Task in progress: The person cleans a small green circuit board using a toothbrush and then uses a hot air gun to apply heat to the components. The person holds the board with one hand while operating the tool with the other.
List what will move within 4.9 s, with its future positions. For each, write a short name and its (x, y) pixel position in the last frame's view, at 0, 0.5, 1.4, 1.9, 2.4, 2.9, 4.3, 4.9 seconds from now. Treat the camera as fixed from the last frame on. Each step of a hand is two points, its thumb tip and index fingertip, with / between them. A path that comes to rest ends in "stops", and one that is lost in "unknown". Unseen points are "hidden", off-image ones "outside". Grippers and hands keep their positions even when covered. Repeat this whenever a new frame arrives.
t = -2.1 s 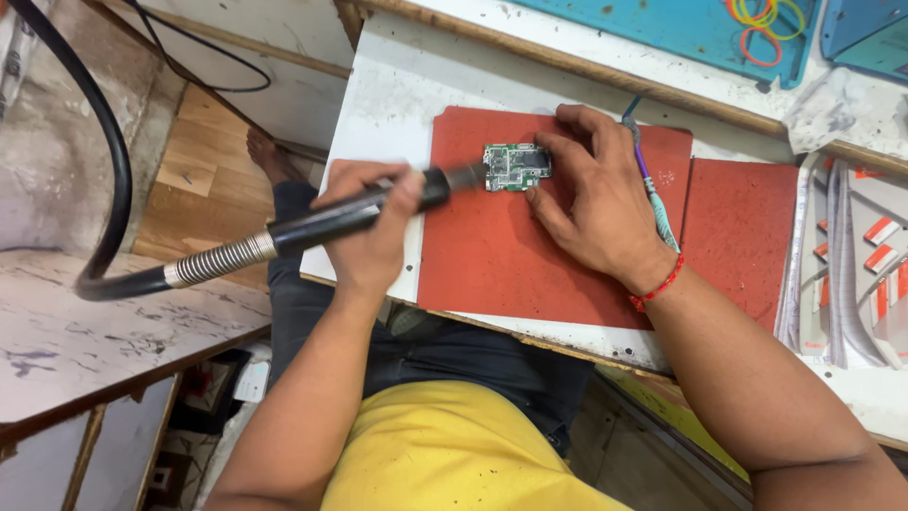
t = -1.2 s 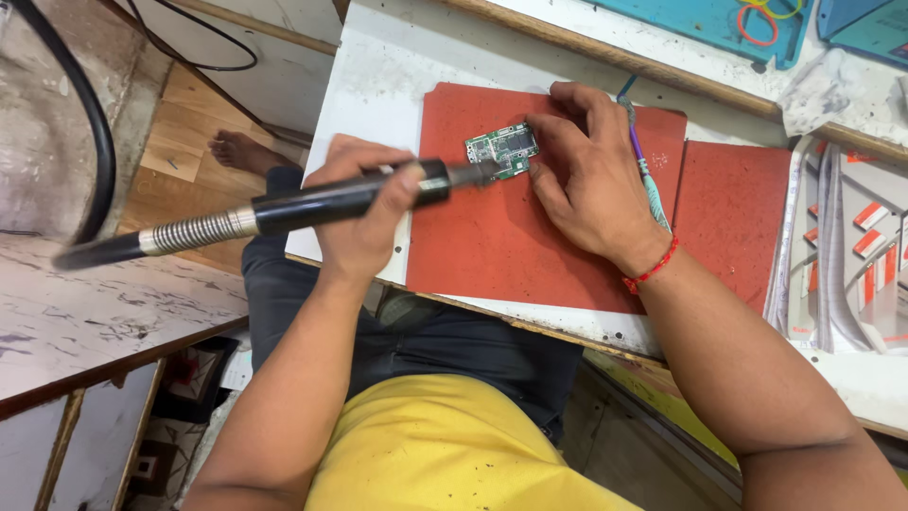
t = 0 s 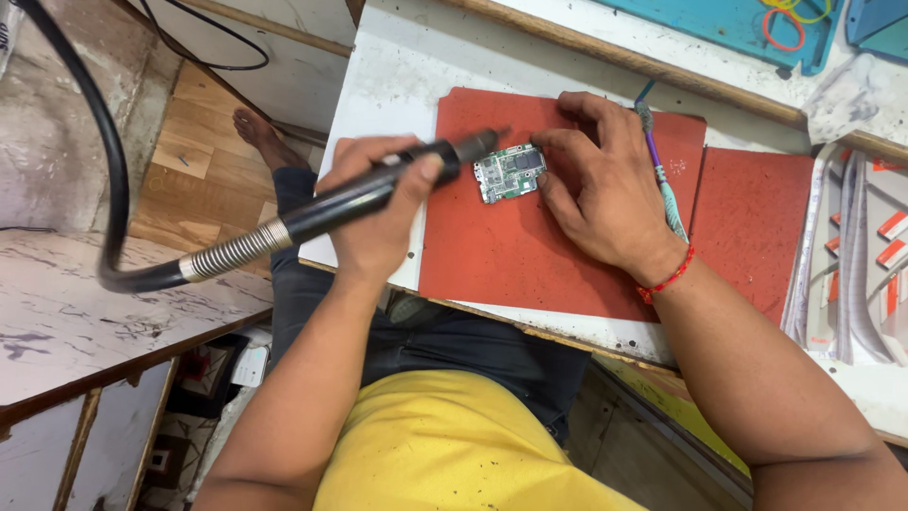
black hot air gun: (355, 197) (353, 198) (339, 197) (346, 201) (350, 207) (344, 208) (331, 204) (349, 224)
small green circuit board: (509, 172) (510, 173) (519, 159) (525, 152) (529, 162) stops
left hand: (436, 166)/(413, 149) (436, 166)/(416, 147) (415, 156)/(399, 147) (426, 166)/(410, 152) (433, 183)/(418, 170) (427, 185)/(414, 169) (405, 163)/(396, 157) (436, 206)/(426, 189)
right hand: (545, 177)/(539, 139) (545, 180)/(541, 141) (555, 172)/(555, 136) (547, 182)/(542, 128) (545, 189)/(539, 136) (557, 194)/(544, 139) stops

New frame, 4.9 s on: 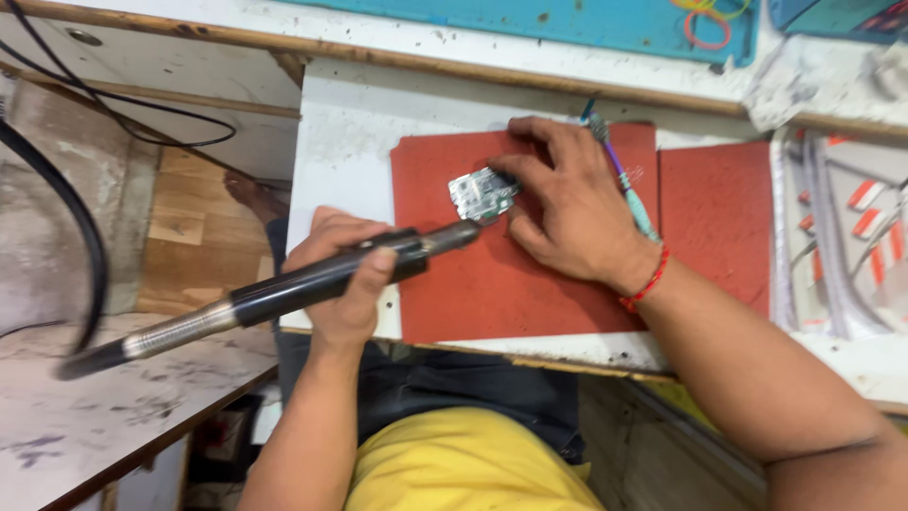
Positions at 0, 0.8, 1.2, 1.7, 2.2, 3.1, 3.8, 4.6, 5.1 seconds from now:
black hot air gun: (309, 285) (300, 273) (305, 282) (311, 277) (316, 271) (301, 269) (300, 259) (312, 269) (306, 271)
left hand: (392, 251)/(382, 235) (372, 229)/(361, 213) (389, 247)/(374, 229) (397, 242)/(376, 225) (394, 245)/(378, 227) (382, 229)/(369, 213) (380, 222)/(365, 206) (393, 230)/(371, 211) (390, 235)/(378, 216)
right hand: (521, 210)/(500, 164) (512, 206)/(491, 153) (506, 201)/(488, 155) (504, 203)/(487, 153) (507, 197)/(485, 151) (510, 204)/(490, 155) (515, 201)/(497, 153) (507, 207)/(488, 157) (503, 204)/(497, 150)

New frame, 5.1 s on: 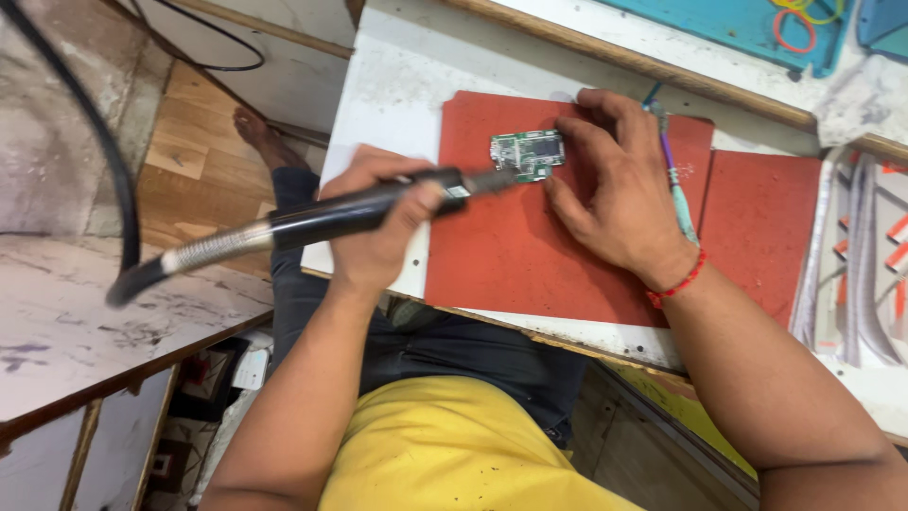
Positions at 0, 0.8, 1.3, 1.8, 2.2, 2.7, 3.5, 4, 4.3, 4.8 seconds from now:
small green circuit board: (528, 155) (510, 172) (511, 172) (516, 165) (519, 154) (530, 160) stops
left hand: (443, 191)/(429, 171) (453, 184)/(433, 164) (451, 180)/(431, 158) (438, 177)/(417, 158) (420, 180)/(412, 170) (435, 185)/(421, 169) (428, 182)/(413, 165) (432, 184)/(417, 166) (440, 196)/(424, 174) (448, 204)/(431, 178)
right hand: (553, 182)/(560, 125) (549, 181)/(544, 141) (547, 182)/(543, 141) (554, 177)/(551, 139) (548, 188)/(547, 122) (549, 186)/(551, 133) (549, 188)/(548, 135) stops

